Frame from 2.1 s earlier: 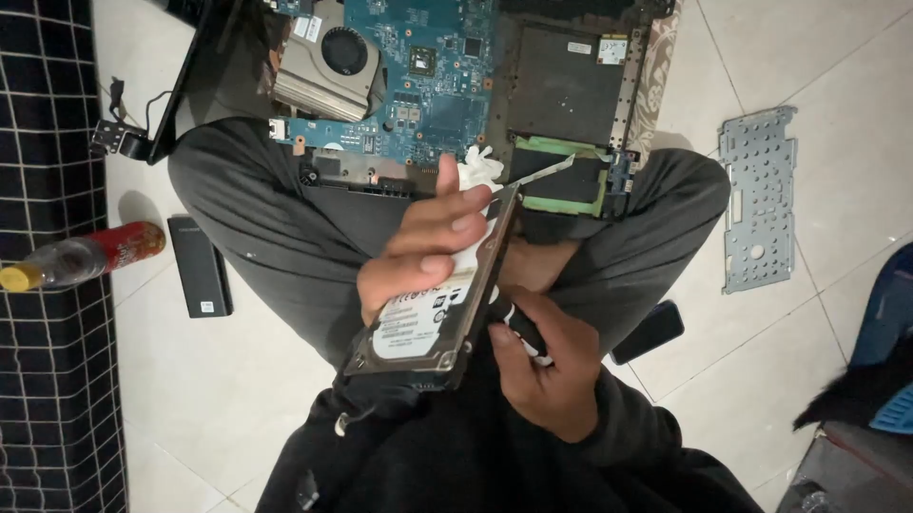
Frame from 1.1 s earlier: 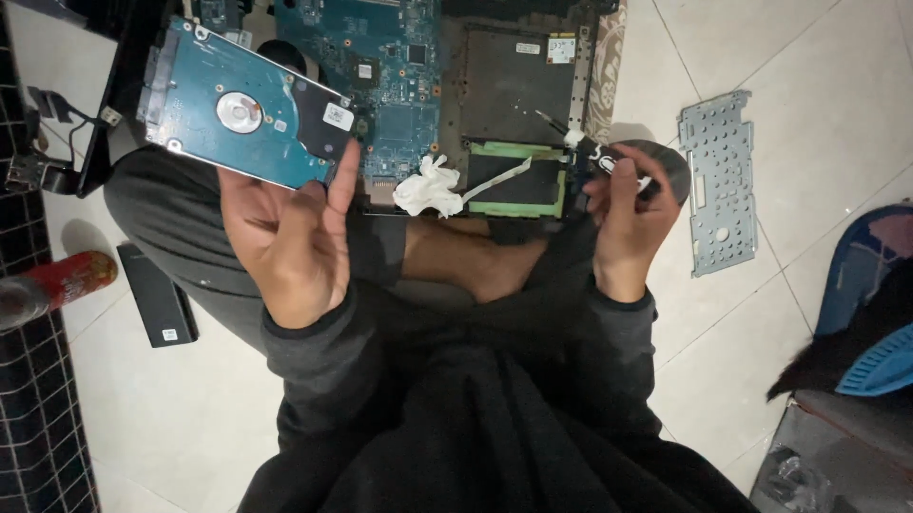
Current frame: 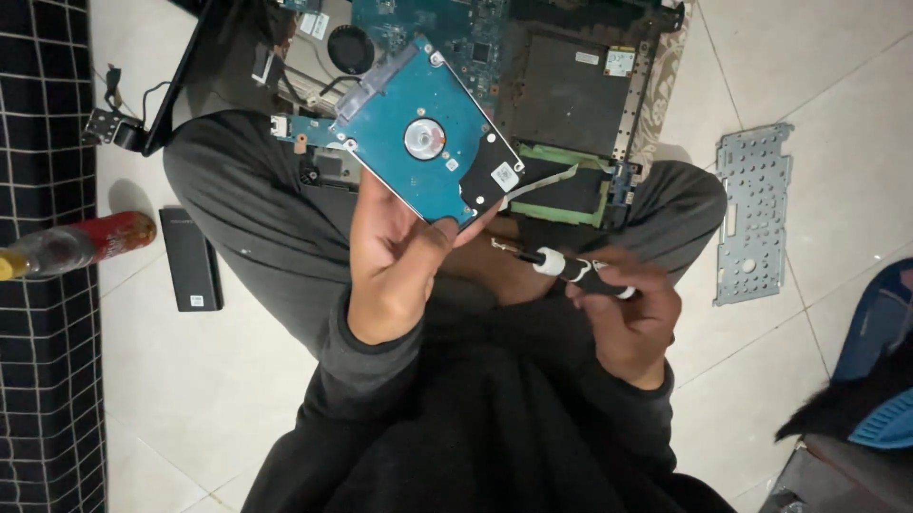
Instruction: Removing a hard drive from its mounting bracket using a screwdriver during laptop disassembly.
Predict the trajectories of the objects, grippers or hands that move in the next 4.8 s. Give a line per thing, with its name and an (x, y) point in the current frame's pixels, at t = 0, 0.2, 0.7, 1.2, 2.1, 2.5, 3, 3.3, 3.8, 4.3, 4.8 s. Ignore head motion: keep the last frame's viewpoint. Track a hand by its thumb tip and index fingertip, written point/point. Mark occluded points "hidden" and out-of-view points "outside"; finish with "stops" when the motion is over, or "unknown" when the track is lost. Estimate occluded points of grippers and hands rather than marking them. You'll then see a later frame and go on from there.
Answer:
blue laptop hard drive with attached cable: (427, 137) (432, 141) (445, 153) (446, 153) (444, 153) (442, 173) (450, 168) (450, 170) (450, 175) (448, 180) (450, 188)
black and white screwdriver: (569, 268) (568, 264) (556, 263) (555, 261) (565, 272) (578, 293) (579, 288) (577, 285) (574, 286) (590, 294) (583, 296)
left hand: (446, 235)/(414, 130) (449, 248)/(418, 133) (462, 253)/(437, 145) (477, 242)/(443, 144) (482, 243)/(439, 133) (491, 265)/(441, 142) (484, 264)/(443, 143) (480, 266)/(442, 151) (488, 271)/(441, 153) (491, 263)/(443, 150) (495, 267)/(451, 173)
right hand: (586, 298)/(609, 279) (581, 297)/(605, 277) (573, 295)/(592, 281) (567, 291)/(588, 285) (582, 308)/(603, 293) (596, 327)/(621, 312) (595, 326)/(623, 311) (592, 320)/(620, 307) (590, 323)/(613, 311) (609, 334)/(636, 319) (596, 330)/(627, 316)

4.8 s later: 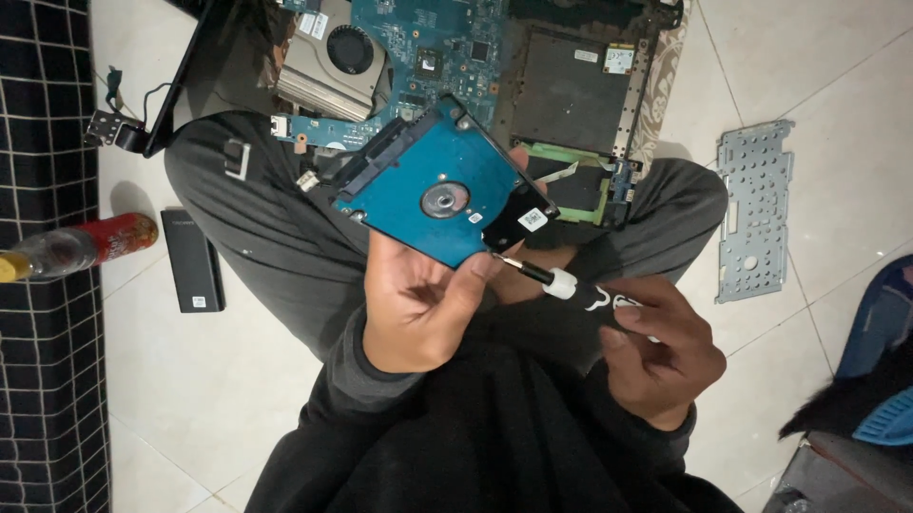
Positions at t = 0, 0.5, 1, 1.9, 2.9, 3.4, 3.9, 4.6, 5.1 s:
blue laptop hard drive with attached cable: (445, 187) (447, 193) (446, 208) (463, 251) (445, 224) (464, 227) (477, 262) (445, 240) (426, 246)
black and white screwdriver: (582, 294) (575, 292) (574, 294) (561, 284) (543, 259) (533, 263) (540, 267) (534, 263) (525, 267)
left hand: (492, 265)/(446, 171) (491, 266)/(446, 173) (486, 261)/(480, 195) (473, 260)/(462, 220) (482, 209)/(467, 190) (494, 210)/(499, 179) (509, 251)/(513, 220) (470, 245)/(467, 200) (457, 250)/(452, 197)
right hand: (596, 328)/(627, 313) (595, 326)/(621, 311) (595, 328)/(615, 311) (563, 313)/(582, 276) (537, 291)/(566, 252) (517, 291)/(550, 251) (536, 293)/(546, 253) (534, 287)/(539, 260) (520, 294)/(536, 259)

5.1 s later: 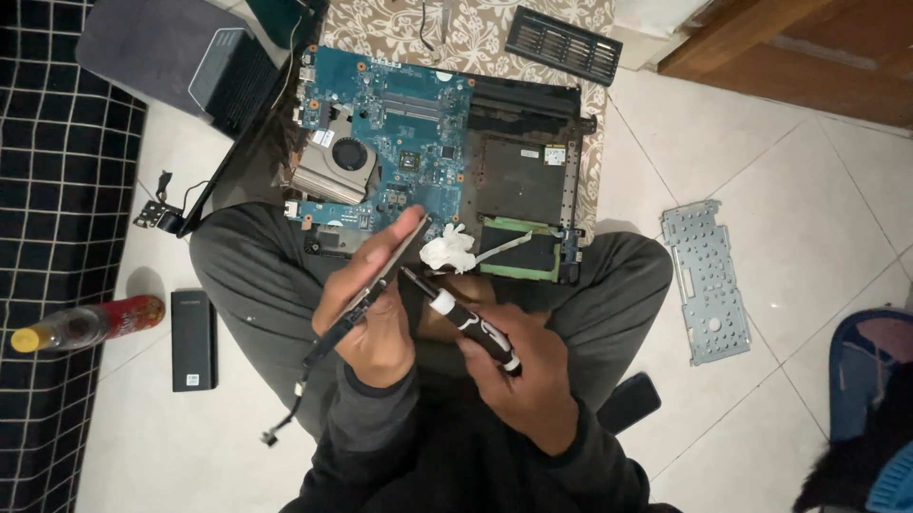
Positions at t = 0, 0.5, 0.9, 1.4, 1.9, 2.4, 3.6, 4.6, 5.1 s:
blue laptop hard drive with attached cable: (368, 292) (393, 293) (373, 290) (367, 292) (366, 288) (365, 271) (356, 286) (380, 287) (394, 269)
left hand: (391, 295)/(387, 257) (422, 279)/(415, 260) (402, 274)/(391, 244) (399, 288)/(392, 251) (394, 280)/(393, 247) (374, 290)/(374, 246) (371, 301)/(368, 252) (387, 311)/(387, 263) (388, 302)/(382, 254)
right hand: (466, 346)/(474, 314) (472, 347)/(488, 313) (476, 346)/(495, 307) (468, 340)/(488, 307) (465, 337)/(482, 302) (457, 340)/(480, 306) (479, 330)/(474, 315) (475, 348)/(503, 299) (466, 350)/(496, 305)

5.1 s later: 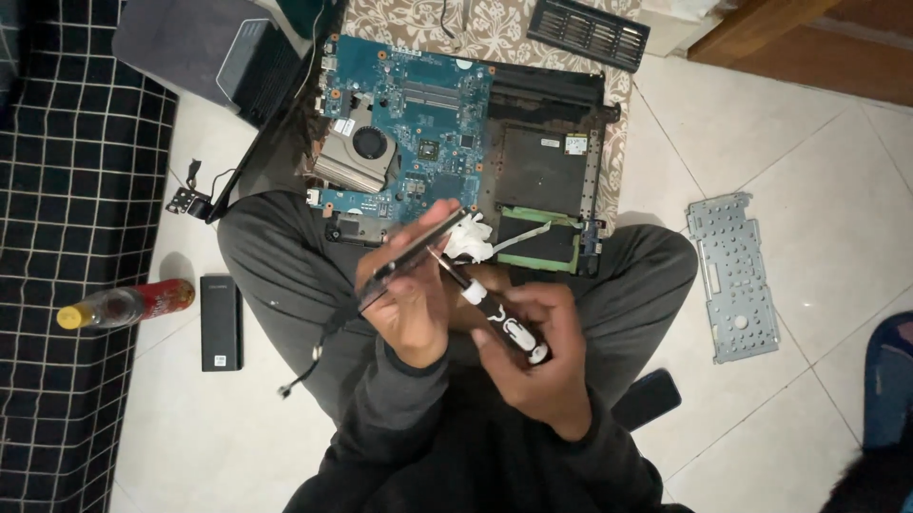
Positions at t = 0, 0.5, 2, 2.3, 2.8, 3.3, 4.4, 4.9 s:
blue laptop hard drive with attached cable: (412, 258) (407, 251) (417, 262) (358, 216) (325, 183) (345, 185) (436, 213) (449, 228)
black and white screwdriver: (495, 312) (488, 302) (490, 301) (529, 288) (597, 223) (590, 220) (563, 280) (532, 285)
left hand: (407, 291)/(402, 243) (406, 279)/(408, 236) (447, 255)/(437, 233) (369, 214)/(376, 182) (379, 214)/(304, 165) (394, 220)/(322, 164) (449, 243)/(435, 185) (455, 260)/(453, 207)
right hand: (483, 342)/(514, 297) (487, 325)/(490, 299) (490, 317)/(479, 293) (527, 305)/(522, 276) (602, 230)/(603, 215) (593, 225)/(594, 209) (573, 308)/(578, 275) (539, 305)/(546, 277)

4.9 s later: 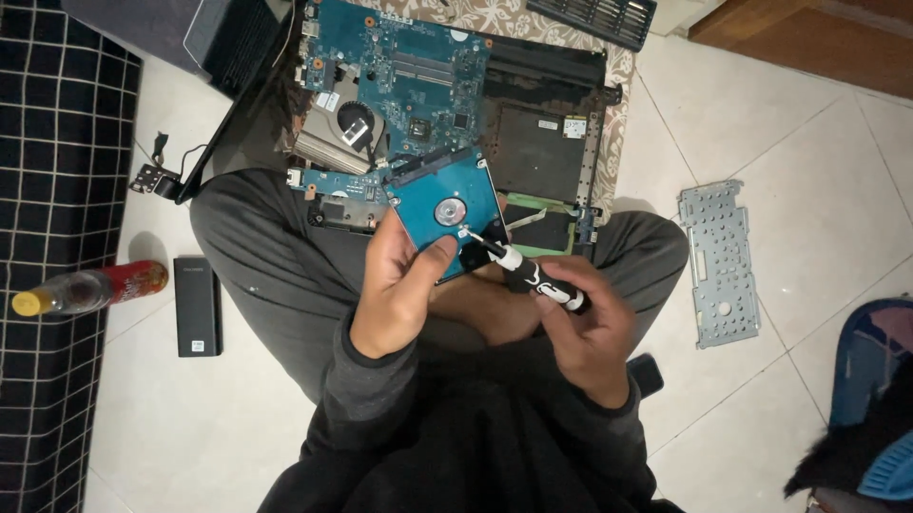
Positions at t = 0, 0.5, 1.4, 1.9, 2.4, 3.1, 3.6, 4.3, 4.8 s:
blue laptop hard drive with attached cable: (448, 212) (450, 216) (451, 217) (453, 220) (448, 219) (455, 249) (457, 272) (459, 278) (457, 281)
black and white screwdriver: (531, 274) (531, 276) (532, 277) (533, 278) (546, 287) (555, 310) (560, 321) stops
left hand: (454, 247)/(452, 190) (461, 245)/(463, 190) (476, 247)/(470, 195) (484, 242)/(479, 198) (470, 242)/(471, 199) (472, 279)/(480, 228) (480, 296)/(496, 270) (480, 303)/(486, 255) (476, 304)/(488, 262)
right hand: (537, 294)/(545, 265) (539, 294)/(545, 267) (542, 295)/(548, 270) (541, 298)/(545, 270) (555, 307)/(562, 281) (564, 339)/(576, 309) (572, 347)/(581, 316) stops

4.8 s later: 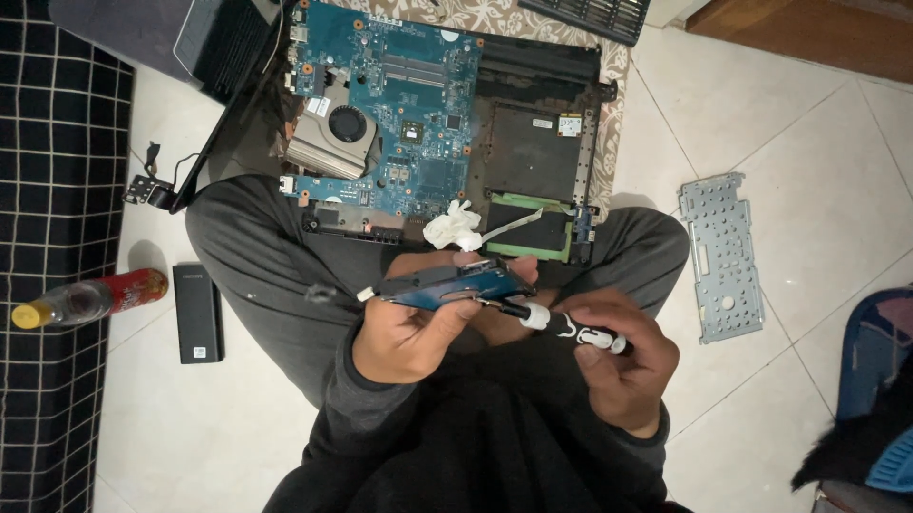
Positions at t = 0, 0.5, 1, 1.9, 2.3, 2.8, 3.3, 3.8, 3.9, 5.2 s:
blue laptop hard drive with attached cable: (451, 285) (449, 287) (440, 291) (449, 259) (437, 266) (446, 264) (443, 253) (444, 273) (437, 261) (439, 237)
black and white screwdriver: (558, 323) (549, 327) (532, 340) (525, 324) (520, 318) (521, 322) (512, 313) (506, 316) (499, 302) (503, 296)
left hand: (471, 307)/(482, 265) (471, 305)/(502, 275) (463, 304)/(442, 274) (460, 264)/(458, 231) (462, 257)/(446, 239) (466, 254)/(454, 235) (463, 251)/(456, 225) (470, 264)/(457, 245) (456, 262)/(452, 234) (449, 247)/(447, 208)
right hand: (574, 347)/(578, 315) (570, 349)/(568, 321) (550, 366)/(551, 334) (515, 350)/(545, 316) (511, 349)/(547, 307) (504, 347)/(538, 310) (496, 339)/(524, 306) (530, 307)/(503, 350) (515, 326)/(498, 297) (498, 340)/(525, 283)

